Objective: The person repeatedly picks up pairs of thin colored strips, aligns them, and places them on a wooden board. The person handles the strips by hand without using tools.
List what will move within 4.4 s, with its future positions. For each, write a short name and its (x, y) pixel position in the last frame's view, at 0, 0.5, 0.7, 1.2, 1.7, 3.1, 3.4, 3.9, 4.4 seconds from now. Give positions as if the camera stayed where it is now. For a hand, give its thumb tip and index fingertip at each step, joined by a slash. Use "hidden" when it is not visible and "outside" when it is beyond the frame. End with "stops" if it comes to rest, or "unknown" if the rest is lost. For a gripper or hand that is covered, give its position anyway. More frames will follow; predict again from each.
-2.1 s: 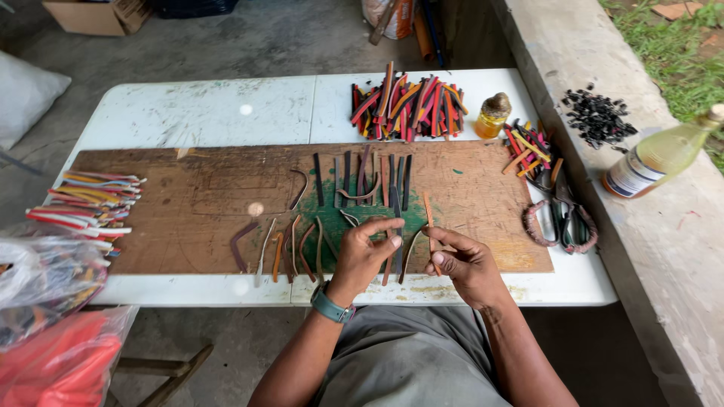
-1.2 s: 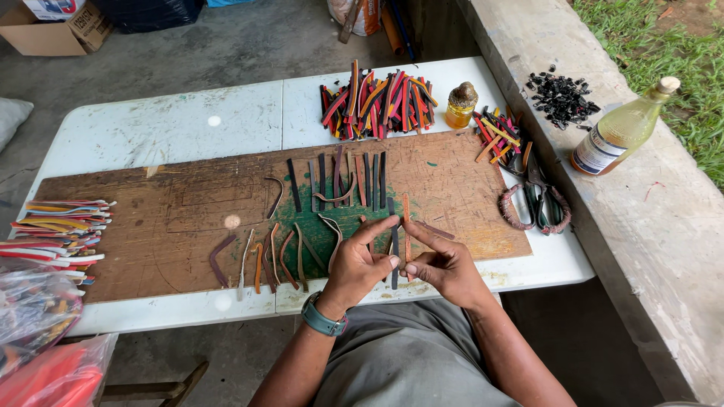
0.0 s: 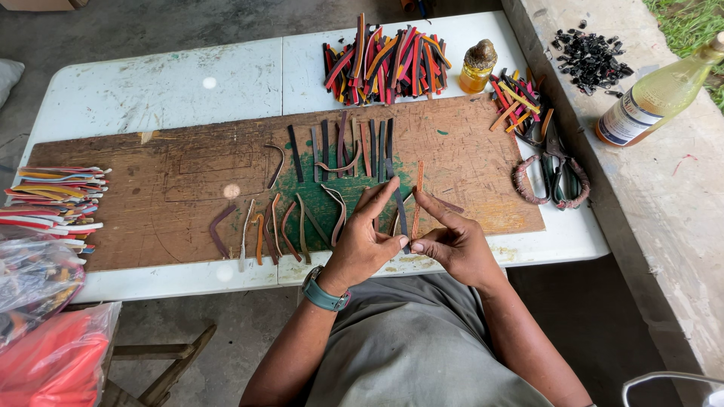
orange strip: (417, 203) (424, 201) (427, 204) (421, 206) (413, 204) (408, 197) (407, 198) (412, 213) (409, 216)
left hand: (404, 238)/(397, 176) (403, 233)/(388, 169) (404, 240)/(392, 171) (407, 245)/(399, 175) (404, 240)/(400, 173) (402, 213)/(394, 168) stops
right hand: (413, 248)/(418, 196) (419, 245)/(426, 195) (424, 248)/(431, 194) (423, 256)/(431, 195) (419, 244)/(431, 182) (416, 223)/(426, 181) (414, 224)/(423, 184) (417, 225)/(424, 182) (416, 224)/(419, 188)

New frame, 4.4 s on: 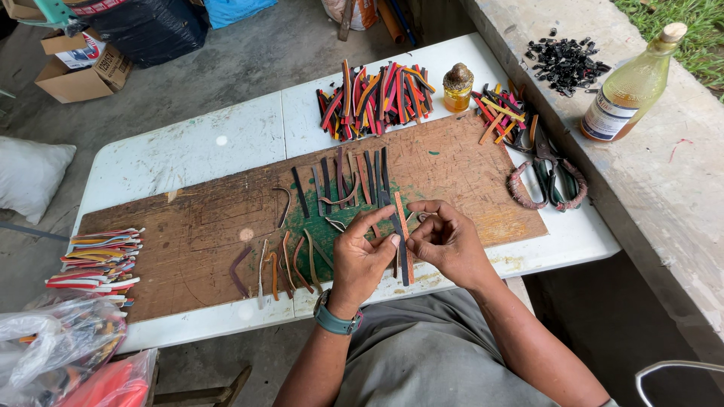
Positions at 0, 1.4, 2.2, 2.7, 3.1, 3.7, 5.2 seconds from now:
black strip: (400, 241) (400, 250) (405, 254) (405, 264) (408, 265) (405, 267) (414, 243)
orange strip: (405, 237) (406, 247) (412, 253) (410, 264) (413, 265) (410, 267) (420, 243)
left hand: (395, 236)/(393, 207) (398, 234)/(398, 214) (400, 232)/(388, 205) (399, 232)/(392, 206) (397, 230)/(390, 207) (401, 235)/(389, 204) (415, 240)/(402, 223)
right hand: (412, 244)/(412, 210) (411, 242)/(413, 207) (413, 235)/(416, 198) (411, 243)/(409, 217) (411, 233)/(411, 232) (414, 235)/(414, 238) (428, 238)/(425, 236)

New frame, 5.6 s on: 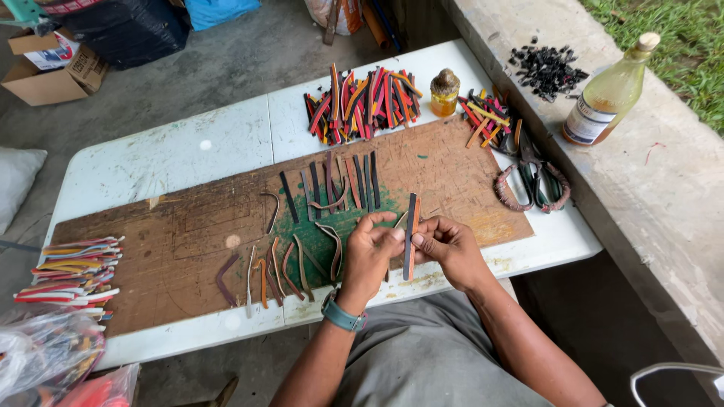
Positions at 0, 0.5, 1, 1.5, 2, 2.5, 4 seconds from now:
black strip: (408, 236) (414, 214) (319, 88) (316, 103) stops
orange strip: (414, 236) (419, 214) (321, 87) (318, 102) stops
black strip: (374, 180) (374, 180) (374, 180) (374, 180) (397, 154) (371, 244) hidden
reddish-brown strip: hidden (359, 243) (359, 243) (359, 243) (359, 243) (359, 243) (384, 210)
left hand: (406, 236)/(397, 221) (418, 255)/(407, 233) (350, 92)/(334, 88) (292, 230)/(283, 218) (272, 264)/(271, 257) (353, 243)/(370, 241) (388, 220)/(367, 200)
right hand: (419, 237)/(417, 233) (430, 223)/(429, 216) (456, 204)/(456, 196) (387, 218)/(384, 207) (429, 153)/(426, 157) (391, 234)/(389, 230) (400, 246)/(402, 243)

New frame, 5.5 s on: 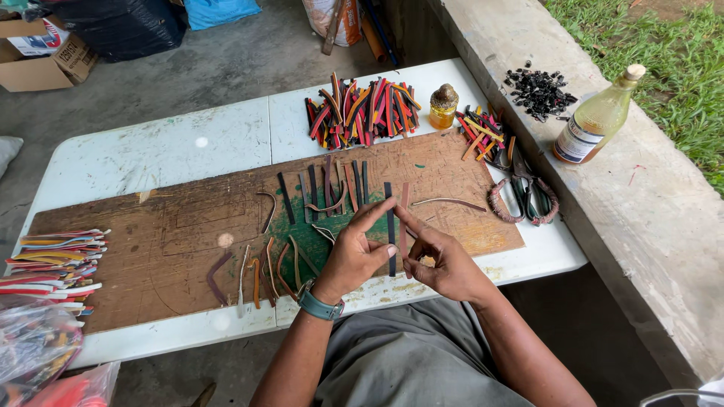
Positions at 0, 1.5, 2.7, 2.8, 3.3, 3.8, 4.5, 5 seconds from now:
reddish-brown strip: (404, 230) (413, 221) (417, 218) (417, 218) (415, 224) (408, 226) (407, 237) (404, 239)
left hand: (391, 247)/(394, 197) (399, 259)/(397, 203) (397, 252)/(391, 205) (395, 250)/(387, 203) (396, 248)/(388, 205) (398, 251)/(390, 207) (397, 245)/(400, 229) (394, 244)/(392, 223)
right hand: (409, 271)/(400, 211) (410, 263)/(413, 200) (407, 258)/(419, 199) (409, 260)/(418, 201) (411, 252)/(418, 206) (405, 255)/(409, 209) (412, 249)/(413, 207) (410, 248)/(411, 210)

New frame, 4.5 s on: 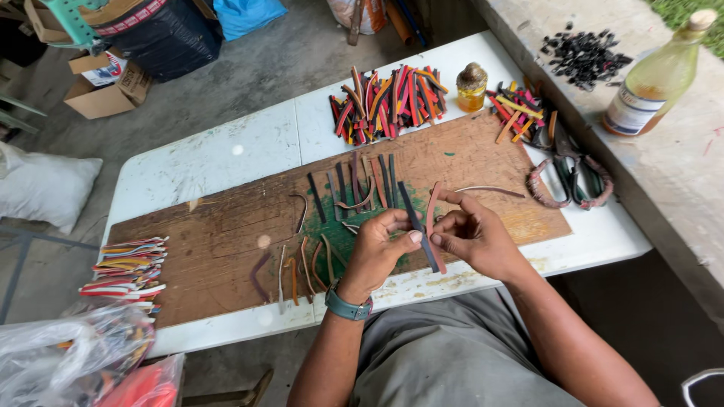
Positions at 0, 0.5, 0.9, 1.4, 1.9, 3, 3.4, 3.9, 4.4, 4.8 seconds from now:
black strip: (417, 226) (415, 227) (425, 229) (426, 240) (426, 240) (432, 262) stops
reddish-brown strip: (431, 227) (427, 229) (433, 231) (435, 241) (433, 242) (439, 263) (437, 268) stops
right hand: (436, 240)/(435, 195) (434, 239)/(433, 198) (438, 244)/(437, 205) (441, 233)/(439, 217) (439, 237)/(441, 216) (437, 241)/(438, 219) (444, 235)/(441, 219) (444, 231)/(443, 220) (446, 226)/(443, 221) (443, 233)/(443, 227)

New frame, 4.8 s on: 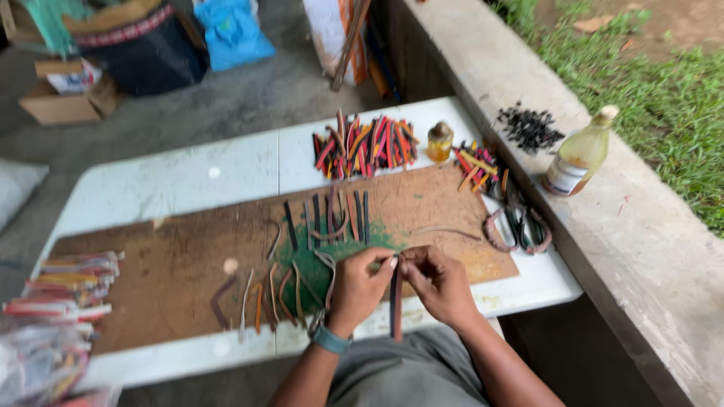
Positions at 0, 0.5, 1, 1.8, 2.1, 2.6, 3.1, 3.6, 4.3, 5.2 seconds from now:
black strip: (393, 296) (396, 275) (400, 272) (393, 259) (402, 250) (361, 186) (352, 132) (359, 134) stops
reddish-brown strip: (398, 297) (403, 274) (405, 271) (398, 259) (407, 250) (366, 186) (356, 133) (363, 134) stops
brown strip with pale edge: (445, 230) (445, 230) (445, 230) (445, 230) (445, 230) (445, 230) (445, 230) (408, 221) (313, 265) (302, 268)
left hand: (394, 261)/(391, 254) (386, 248)/(385, 240) (393, 258)/(382, 235) (388, 249)/(373, 245) (402, 279)/(387, 260) (364, 213)/(365, 190) (354, 147)/(344, 132) (363, 260)/(362, 248) (314, 272)/(315, 272) (306, 290)/(298, 260)
right hand: (406, 268)/(406, 262) (406, 259)/(401, 253) (406, 260)/(402, 258) (403, 271)/(401, 264) (408, 262)/(408, 260) (445, 253)/(447, 251) (463, 248)/(467, 245) (419, 235)/(418, 237) (378, 263)/(375, 255) (359, 287)/(361, 281)

